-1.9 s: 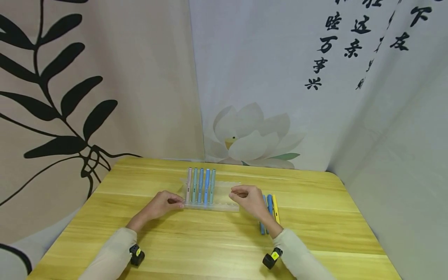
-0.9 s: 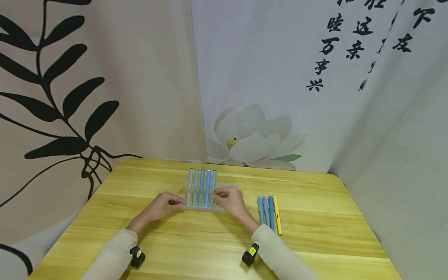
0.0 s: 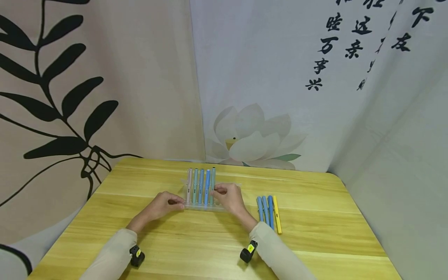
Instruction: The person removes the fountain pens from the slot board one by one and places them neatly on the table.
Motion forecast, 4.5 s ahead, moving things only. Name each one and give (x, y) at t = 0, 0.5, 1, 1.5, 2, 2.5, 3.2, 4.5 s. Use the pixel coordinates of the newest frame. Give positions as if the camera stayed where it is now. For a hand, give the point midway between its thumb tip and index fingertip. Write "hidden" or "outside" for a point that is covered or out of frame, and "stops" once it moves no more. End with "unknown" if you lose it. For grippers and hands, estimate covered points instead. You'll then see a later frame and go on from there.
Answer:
gray-green fountain pen: (213, 186) (216, 184) (226, 184) (238, 186) (253, 189) (267, 192) (282, 200) (284, 215)
right hand: (208, 190) (210, 187) (221, 188) (233, 190) (248, 192) (261, 195) (276, 201) (280, 215)

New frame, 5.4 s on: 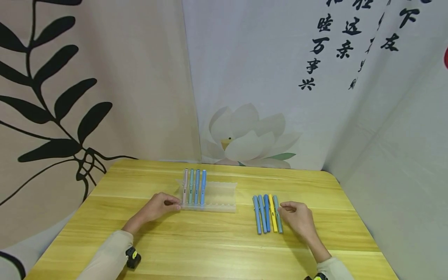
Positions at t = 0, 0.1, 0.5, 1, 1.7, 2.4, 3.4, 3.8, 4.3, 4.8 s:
bright blue fountain pen: (204, 187) (204, 187) (204, 187) (204, 187) (204, 187) (204, 187) (206, 183) (214, 181) (229, 183) (242, 183)
right hand: (274, 206) (272, 203) (258, 195) (235, 191) (208, 193) (199, 193) (201, 188) (209, 186) (223, 188) (236, 189)

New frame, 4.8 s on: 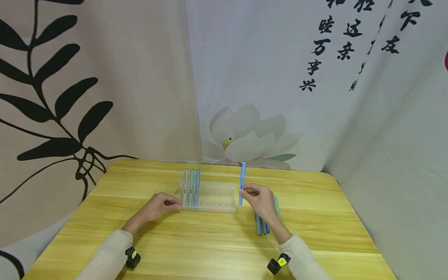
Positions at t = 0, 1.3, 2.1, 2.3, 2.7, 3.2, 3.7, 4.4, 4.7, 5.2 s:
bright blue fountain pen: (242, 184) (275, 196) (287, 209) (287, 212) (285, 215) stops
right hand: (236, 189) (269, 200) (282, 213) (282, 215) (281, 217) (281, 215) (273, 204) (242, 194) (229, 192) (209, 194)

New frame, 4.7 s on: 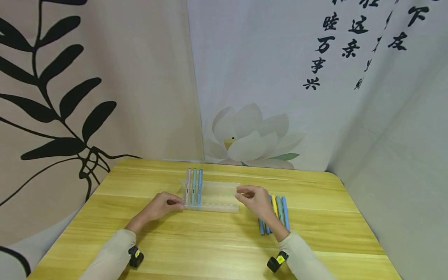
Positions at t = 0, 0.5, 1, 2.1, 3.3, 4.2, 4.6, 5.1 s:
muted blue fountain pen: (200, 187) (200, 187) (200, 187) (200, 186) (221, 184) (251, 188) (266, 190) (279, 194)
right hand: (231, 192) (211, 193) (201, 193) (195, 193) (215, 188) (246, 193) (260, 195) (274, 199)

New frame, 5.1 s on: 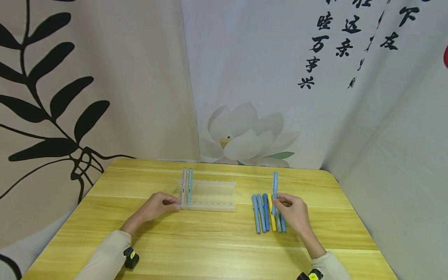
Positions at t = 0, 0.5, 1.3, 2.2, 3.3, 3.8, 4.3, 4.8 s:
muted blue fountain pen: (275, 193) (284, 200) (290, 211) (287, 213) stops
right hand: (270, 198) (279, 203) (286, 213) (286, 214) (248, 195) (226, 194) (205, 194) (194, 193)

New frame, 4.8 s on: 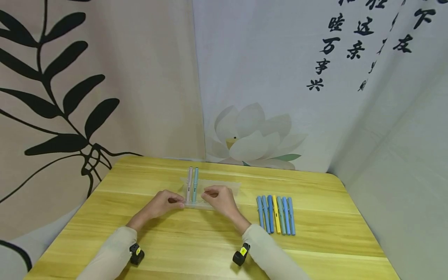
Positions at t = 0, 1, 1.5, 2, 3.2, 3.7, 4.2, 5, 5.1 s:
light teal fountain pen: (195, 185) (196, 185) (197, 183) (205, 181) (241, 186) (258, 188) (278, 193) (297, 201) (298, 203)
right hand: (199, 192) (190, 191) (192, 186) (199, 184) (235, 190) (253, 193) (273, 197) (292, 204) (294, 206)

